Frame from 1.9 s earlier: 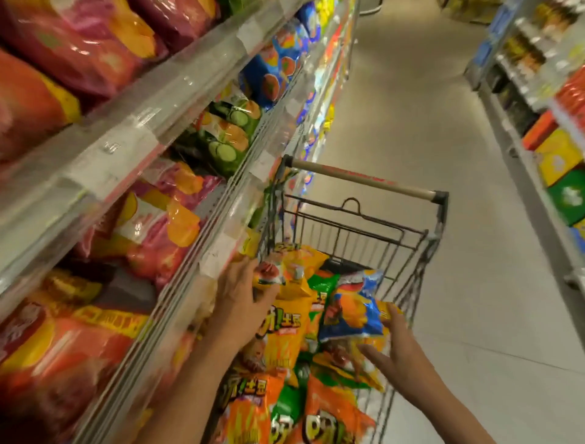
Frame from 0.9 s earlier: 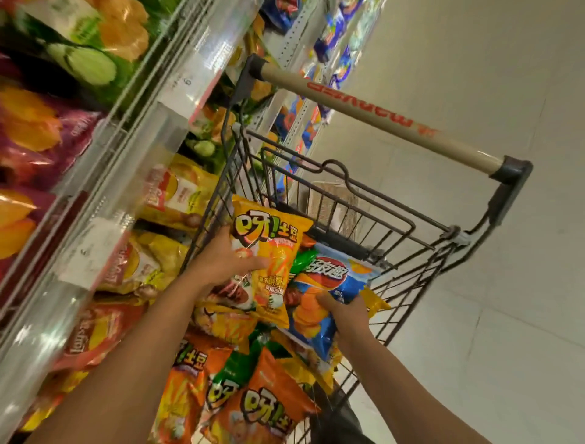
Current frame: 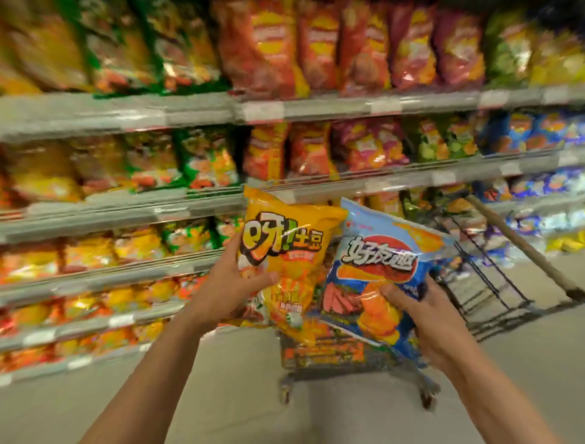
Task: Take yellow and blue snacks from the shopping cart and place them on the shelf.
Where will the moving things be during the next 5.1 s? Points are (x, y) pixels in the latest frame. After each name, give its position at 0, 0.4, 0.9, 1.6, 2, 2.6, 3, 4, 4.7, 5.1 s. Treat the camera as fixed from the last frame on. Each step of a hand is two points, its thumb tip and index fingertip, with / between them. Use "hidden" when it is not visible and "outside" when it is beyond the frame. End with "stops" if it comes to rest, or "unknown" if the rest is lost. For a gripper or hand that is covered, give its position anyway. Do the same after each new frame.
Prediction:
yellow potato snack bag: (285, 263) (186, 289) (36, 274) outside (30, 240) (99, 172) (107, 180) (94, 178) stops
blue chip bag: (377, 279) (279, 275) (150, 250) (77, 282) (123, 242) (169, 179) (156, 177) outside outside outside
left hand: (281, 274)/(260, 224) (186, 297)/(165, 258) (33, 282)/(0, 242) outside (17, 229)/(27, 206) (82, 161)/(81, 168) (89, 169)/(87, 182) outside outside outside
right hand: (383, 289)/(386, 266) (284, 280)/(294, 255) (153, 256)/(161, 259) (59, 284)/(121, 262) (117, 240)/(160, 226) (173, 182)/(186, 174) (159, 180)/(177, 171) outside/(13, 213) outside outside

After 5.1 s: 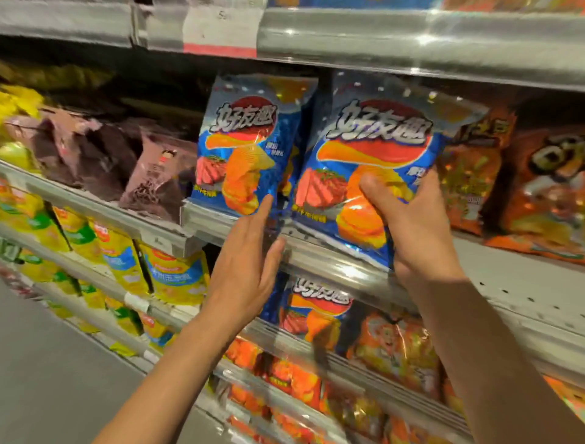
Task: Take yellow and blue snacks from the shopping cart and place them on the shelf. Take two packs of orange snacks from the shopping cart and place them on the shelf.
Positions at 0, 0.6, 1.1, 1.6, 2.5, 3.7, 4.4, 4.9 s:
blue chip bag: (370, 165) (346, 168) (329, 163) (379, 189) stops
left hand: (280, 238)/(264, 198) (288, 257)/(289, 213) (304, 273)/(300, 223) outside unknown
right hand: (358, 182)/(384, 159) (345, 208)/(365, 184) (341, 202)/(424, 170) outside unknown

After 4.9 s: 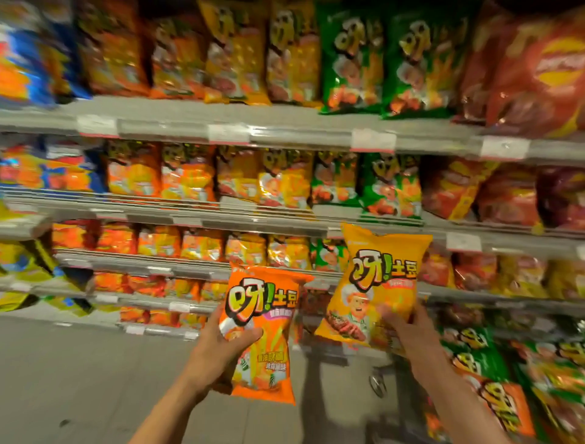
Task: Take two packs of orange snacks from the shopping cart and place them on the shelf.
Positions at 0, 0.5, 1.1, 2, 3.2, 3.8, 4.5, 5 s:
orange potato snack bag: (261, 331) (214, 285) (191, 230) (147, 213) (173, 210) (139, 150) (166, 72) (166, 77)
yellow potato snack bag: (375, 286) (293, 231) (262, 196) (251, 186) (251, 185) (258, 195) stops
left hand: (260, 329)/(247, 302) (212, 282)/(197, 265) (194, 231)/(180, 219) (143, 213)/(138, 198) (172, 210)/(164, 195) (123, 149)/(129, 135) (164, 68)/(163, 71) (161, 66)/(159, 70)
right hand: (377, 303)/(387, 301) (293, 239)/(298, 234) (264, 184)/(270, 183) (245, 169)/(257, 168) (231, 182)/(246, 167) (196, 122)/(190, 98) (192, 117)/(194, 89) (192, 118)/(192, 100)

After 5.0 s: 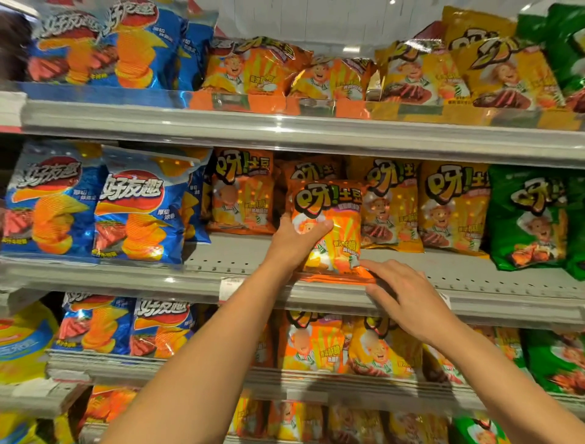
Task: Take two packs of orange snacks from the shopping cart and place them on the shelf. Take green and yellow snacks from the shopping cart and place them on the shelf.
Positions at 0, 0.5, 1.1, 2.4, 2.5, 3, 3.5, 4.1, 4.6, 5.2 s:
left hand: (334, 222)/(296, 212) (329, 216)/(286, 197) (503, 350)/(469, 296) outside outside outside outside outside outside outside
right hand: (367, 283)/(358, 257) (368, 284)/(359, 259) (532, 388)/(527, 340) outside outside outside outside outside outside outside

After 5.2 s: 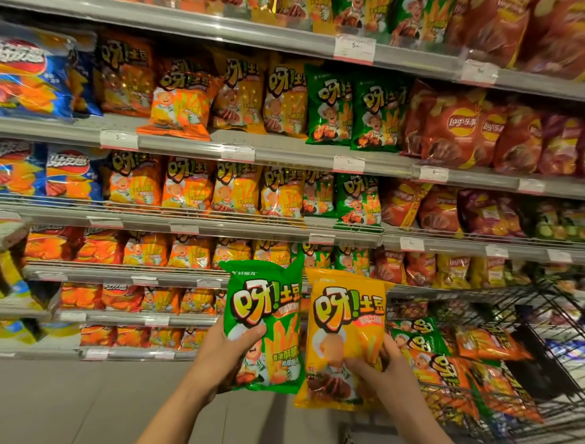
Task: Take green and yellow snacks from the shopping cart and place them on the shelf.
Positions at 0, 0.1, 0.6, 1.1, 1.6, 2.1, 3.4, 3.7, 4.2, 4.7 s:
green potato snack bag: (263, 325) (264, 325) (291, 299) (327, 208) (332, 199) (330, 205) (322, 202) stops
yellow potato snack bag: (343, 339) (345, 341) (355, 323) (384, 247) (391, 240) (386, 237) (268, 117) (257, 96) (238, 103) (235, 112)
left hand: (267, 332)/(262, 316) (267, 330)/(264, 315) (293, 299)/(287, 290) (328, 204)/(323, 201) (329, 192)/(326, 195) (329, 197)/(324, 194) (227, 149)/(228, 135) (208, 133)/(203, 115) (213, 137)/(204, 113) (219, 150)/(213, 134)
right hand: (344, 361)/(356, 334) (346, 364)/(359, 336) (355, 337)/(368, 315) (387, 253)/(397, 239) (393, 251)/(398, 238) (388, 247)/(394, 234) (273, 130)/(283, 119) (258, 105)/(269, 95) (237, 109)/(249, 107) (234, 121)/(251, 117)

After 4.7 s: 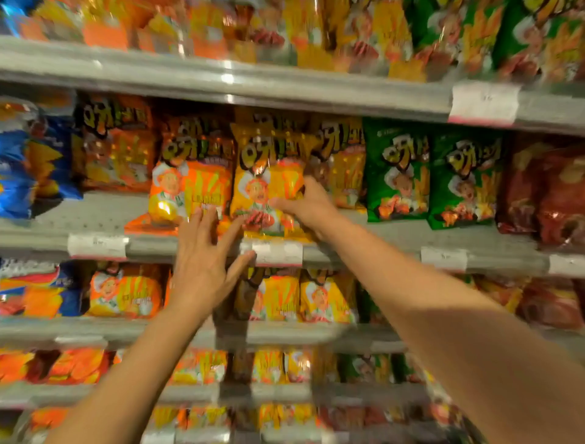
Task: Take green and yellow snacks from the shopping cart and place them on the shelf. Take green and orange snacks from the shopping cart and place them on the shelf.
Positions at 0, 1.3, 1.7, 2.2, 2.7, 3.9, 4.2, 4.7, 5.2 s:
yellow potato snack bag: (268, 183) hidden hidden hidden hidden hidden (279, 177) stops
green potato snack bag: hidden outside outside outside outside outside (549, 438) (460, 263) (519, 185)
left hand: (249, 248)/(237, 218) outside outside outside outside outside (529, 415)/(500, 388) (442, 246)/(423, 229) (508, 162)/(472, 164)
right hand: (268, 198)/(291, 186) outside outside outside outside outside outside outside outside

